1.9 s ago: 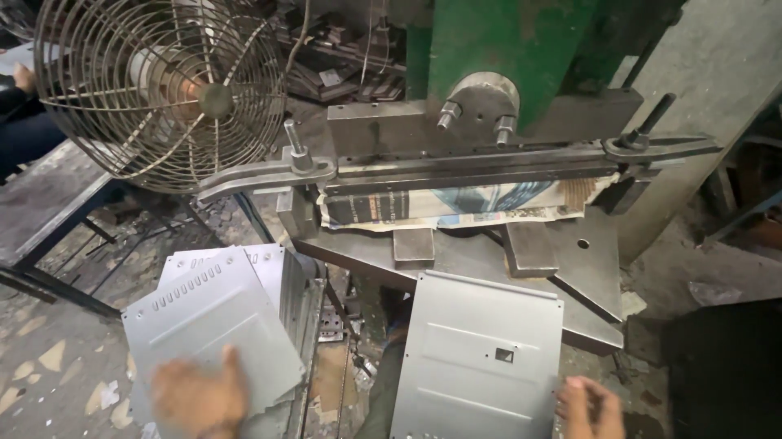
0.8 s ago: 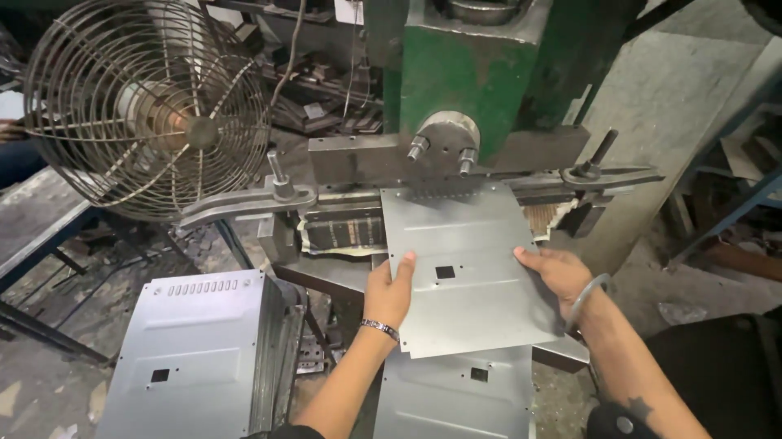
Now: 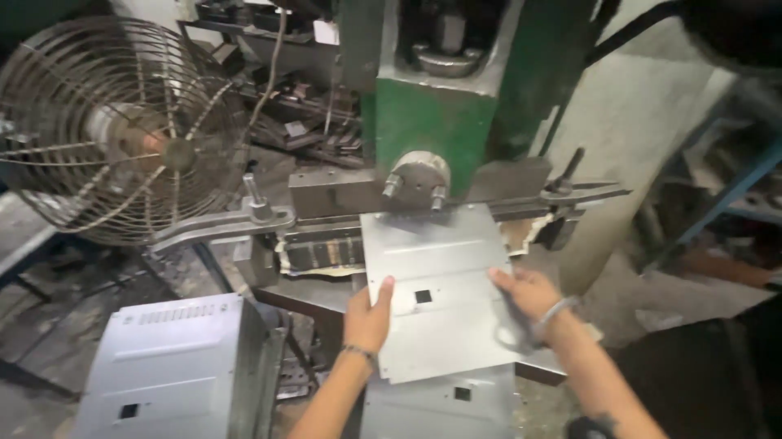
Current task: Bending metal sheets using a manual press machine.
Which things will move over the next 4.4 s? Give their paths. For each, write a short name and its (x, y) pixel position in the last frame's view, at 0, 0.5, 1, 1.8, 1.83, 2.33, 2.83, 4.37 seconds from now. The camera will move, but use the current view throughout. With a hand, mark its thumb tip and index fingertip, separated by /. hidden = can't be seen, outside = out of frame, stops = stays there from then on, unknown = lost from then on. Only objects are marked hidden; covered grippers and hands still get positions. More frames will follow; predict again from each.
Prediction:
grey vented metal sheet: (442, 290) (406, 323) (435, 352) (449, 278) (449, 278) (445, 282) (444, 400) (445, 404)
left hand: (389, 279)/(388, 285) (365, 370)/(372, 348) (379, 310)/(328, 266) (396, 264)/(396, 271) (396, 264)/(397, 271) (386, 276)/(385, 273) (391, 402)/(369, 380) unknown
right hand: (496, 268)/(498, 275) (432, 324)/(426, 268) (471, 340)/(468, 328) (491, 253)/(483, 262) (491, 253)/(484, 264) (501, 262)/(499, 268) (498, 422)/(537, 409) unknown

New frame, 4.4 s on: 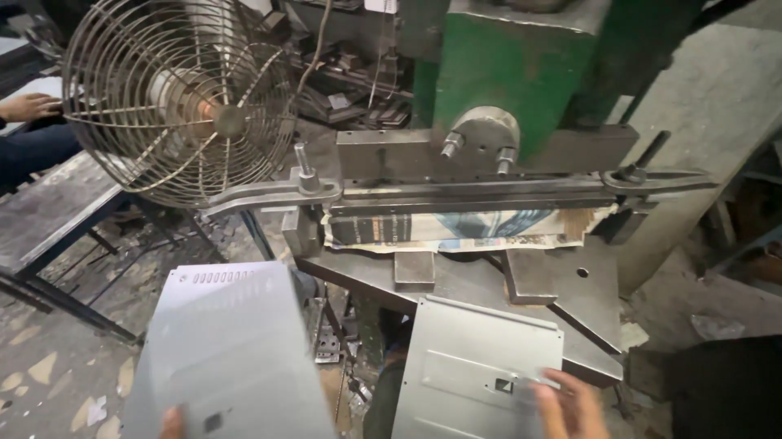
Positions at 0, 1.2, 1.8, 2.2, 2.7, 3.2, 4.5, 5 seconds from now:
grey vented metal sheet: hidden (534, 267) (481, 288) (434, 381) (505, 304) (518, 271) (485, 390) (484, 394)

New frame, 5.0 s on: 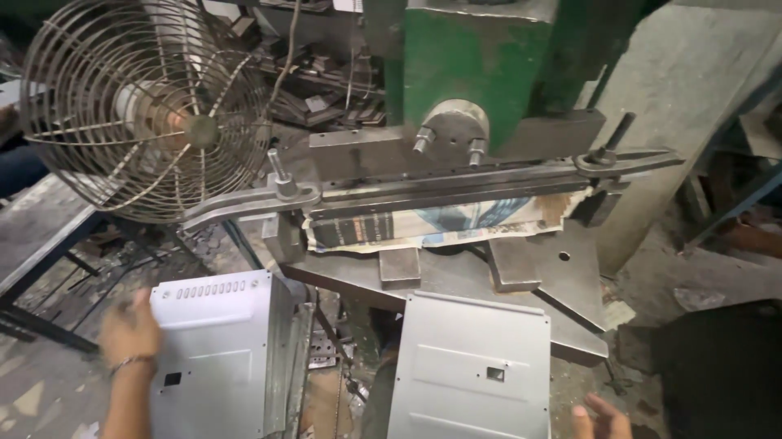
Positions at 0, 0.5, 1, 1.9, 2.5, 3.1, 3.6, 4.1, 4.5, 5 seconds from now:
grey vented metal sheet: (205, 361) (199, 366) (207, 382) (438, 294) (484, 264) (475, 263) (471, 262) (450, 348) (425, 363) (468, 260)
left hand: (153, 299)/(128, 307) (99, 394)/(78, 416) (165, 405)/(100, 438) (372, 315)/(386, 315) (421, 274)/(431, 281) (413, 275)/(423, 277) (431, 350)/(427, 331) (355, 315)/(363, 304) (419, 289)/(417, 267) (401, 263)/(401, 268)
right hand: (575, 407)/(594, 402) (528, 385)/(547, 358) (505, 395)/(522, 369) (511, 286)/(493, 292) (539, 252)/(530, 263) (529, 251)/(521, 262) (539, 259)/(528, 265) unknown

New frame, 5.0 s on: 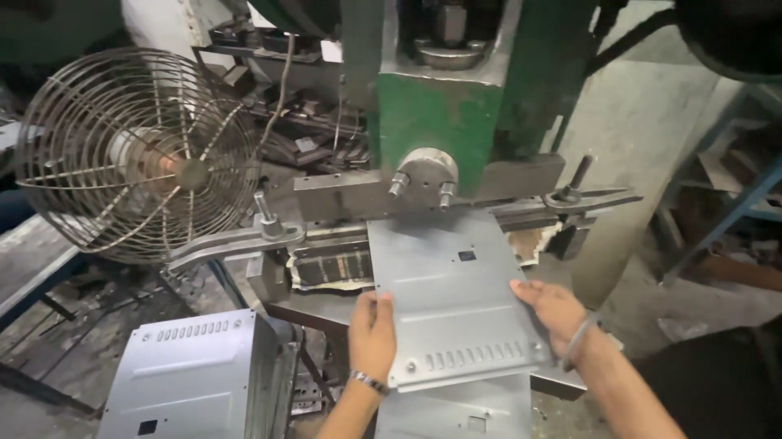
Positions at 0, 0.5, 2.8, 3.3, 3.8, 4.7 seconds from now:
grey vented metal sheet: (452, 295) (452, 291) (450, 430) stops
grey vented metal sheet: (177, 390) (177, 390) (190, 403) (193, 438) (255, 433) (462, 297)
left hand: (387, 300)/(388, 304) (387, 296)/(392, 303) outside outside outside (413, 304)/(420, 307)
right hand: (515, 286)/(504, 292) (513, 280)/(507, 289) (559, 426)/(578, 425) unknown

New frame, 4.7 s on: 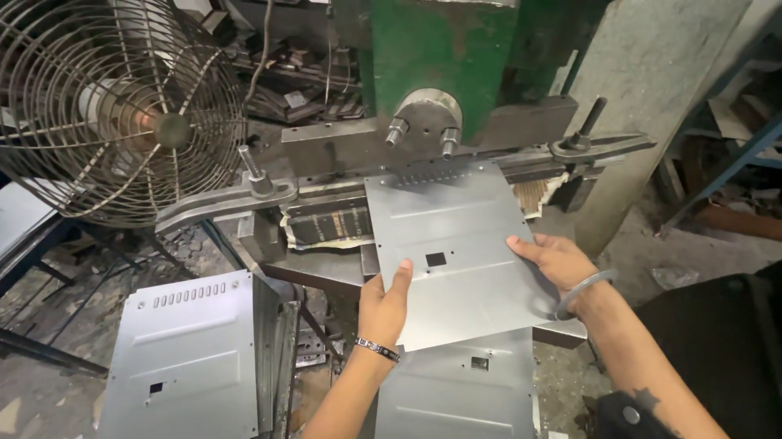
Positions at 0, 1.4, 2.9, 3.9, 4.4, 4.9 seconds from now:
grey vented metal sheet: (457, 254) (455, 295) (455, 256) (448, 366) stops
left hand: (406, 262)/(414, 265) (394, 283)/(369, 271) (391, 253)/(388, 245) (149, 289)/(144, 291) unknown
right hand: (512, 241)/(506, 249) (502, 258)/(496, 264) (514, 242)/(514, 246) (553, 380)/(579, 373) unknown

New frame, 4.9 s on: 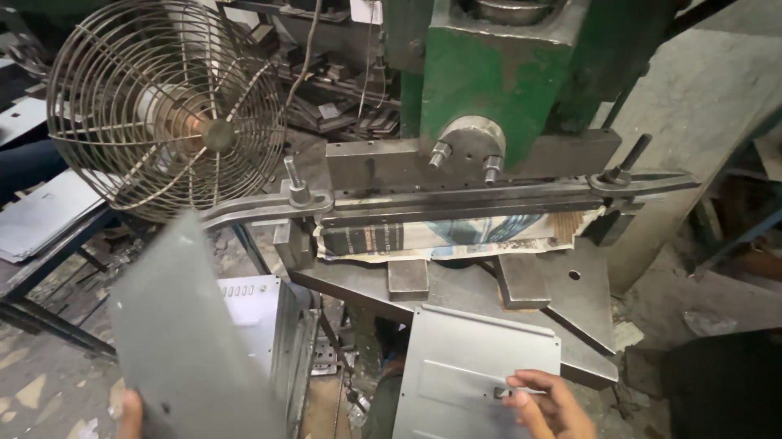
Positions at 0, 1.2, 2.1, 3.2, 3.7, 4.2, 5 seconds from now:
grey vented metal sheet: hidden (381, 325) (517, 276) (507, 320) (516, 270) (517, 270) (498, 372)
right hand: (522, 397)/(524, 377) (505, 332)/(480, 332) (562, 266)/(555, 274) (524, 278)/(519, 283) (548, 233)/(538, 248) (549, 233)/(539, 247) (547, 389)/(607, 365)

